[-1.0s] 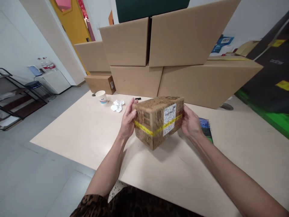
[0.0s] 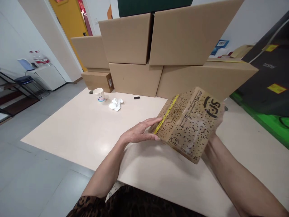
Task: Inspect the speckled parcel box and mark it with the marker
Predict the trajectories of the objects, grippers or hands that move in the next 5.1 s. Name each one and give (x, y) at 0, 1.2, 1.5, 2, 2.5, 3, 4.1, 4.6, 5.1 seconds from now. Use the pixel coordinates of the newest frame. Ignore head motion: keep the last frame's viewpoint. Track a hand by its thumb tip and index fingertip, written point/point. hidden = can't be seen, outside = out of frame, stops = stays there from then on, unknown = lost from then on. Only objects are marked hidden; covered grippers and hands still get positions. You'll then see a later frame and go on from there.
speckled parcel box with yellow tape: (187, 124) (162, 111) (164, 111) (160, 116) (160, 116) (160, 116) (161, 123) (169, 117) (172, 118)
left hand: (158, 140)/(165, 120) (134, 108)/(133, 107) (140, 113)/(140, 111) (136, 108)/(136, 105) unknown
right hand: (222, 99)/(204, 103) (188, 108)/(187, 97) (186, 107)/(185, 104) (181, 109)/(180, 108) unknown

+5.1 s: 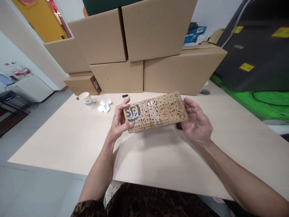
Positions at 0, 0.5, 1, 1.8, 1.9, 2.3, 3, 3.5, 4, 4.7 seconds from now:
speckled parcel box with yellow tape: (155, 112) (155, 114) (153, 108) (155, 104) (154, 105) (149, 101) (163, 109) (151, 122) (151, 118) (148, 105)
left hand: (134, 123)/(129, 107) (133, 116)/(132, 105) (132, 112)/(132, 102) (128, 111)/(127, 102) (128, 109)/(129, 103) (123, 111)/(125, 98) (127, 110)/(135, 105) (139, 114)/(139, 109) (134, 114)/(132, 104) (118, 109)/(129, 100)
right hand: (197, 108)/(187, 101) (183, 110)/(181, 107) (185, 108)/(180, 103) (186, 106)/(178, 106) (186, 106)/(177, 108) (176, 109)/(171, 109) (182, 110)/(176, 110) (172, 112)/(168, 111) (176, 113)/(171, 105) (162, 130)/(175, 103)

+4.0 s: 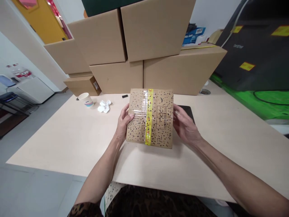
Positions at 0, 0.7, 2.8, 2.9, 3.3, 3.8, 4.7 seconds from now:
speckled parcel box with yellow tape: (150, 118) (147, 105) (159, 115) (159, 113) (151, 117) (153, 114) (155, 109)
left hand: (133, 114)/(131, 104) (117, 108)/(128, 100) (131, 135)/(135, 103) (137, 131)/(136, 103) (131, 115)/(135, 104) (132, 112)/(134, 103) (131, 110)/(136, 106)
right hand: (176, 113)/(171, 105) (162, 130)/(175, 103) unknown

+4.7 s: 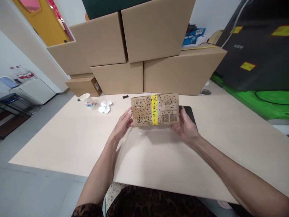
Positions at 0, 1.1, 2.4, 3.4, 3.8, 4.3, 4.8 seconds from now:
speckled parcel box with yellow tape: (155, 110) (157, 97) (150, 108) (149, 116) (149, 116) (145, 113) (150, 116)
right hand: (182, 107)/(165, 109) (180, 111)/(173, 109) (174, 113)/(170, 106) (170, 116)/(168, 117) (163, 128)/(162, 132) (153, 142)/(146, 135) (153, 142)/(148, 139)

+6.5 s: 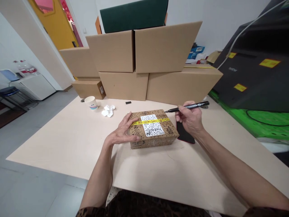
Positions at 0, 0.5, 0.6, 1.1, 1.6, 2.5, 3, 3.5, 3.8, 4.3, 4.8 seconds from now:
black marker pen: (187, 107) (176, 113) (177, 113) (174, 114) (174, 115) (173, 113) (172, 114) (171, 114) (167, 116) (169, 117) (172, 118)
right hand: (178, 105)/(184, 107) (161, 115)/(166, 116) (161, 114)/(164, 118) (160, 116)/(163, 121) (163, 117)/(164, 121) (163, 116)/(165, 120) (159, 115)/(163, 120) (158, 114)/(160, 119) (155, 116)/(158, 122) (154, 116)/(157, 122) (158, 118)/(162, 123)

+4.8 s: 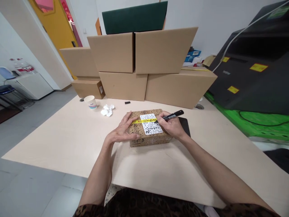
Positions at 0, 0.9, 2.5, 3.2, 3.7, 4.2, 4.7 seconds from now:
black marker pen: (170, 116) (173, 115) (190, 117) hidden hidden hidden hidden
black smartphone: (185, 125) (185, 125) (185, 125) (178, 127) (181, 127) (195, 123) (173, 130)
right hand: (157, 117)/(160, 122) (159, 116)/(162, 121) (178, 110)/(177, 108) (172, 127)/(175, 116) (175, 128)/(192, 120) (194, 122)/(194, 120) (166, 129)/(166, 120)

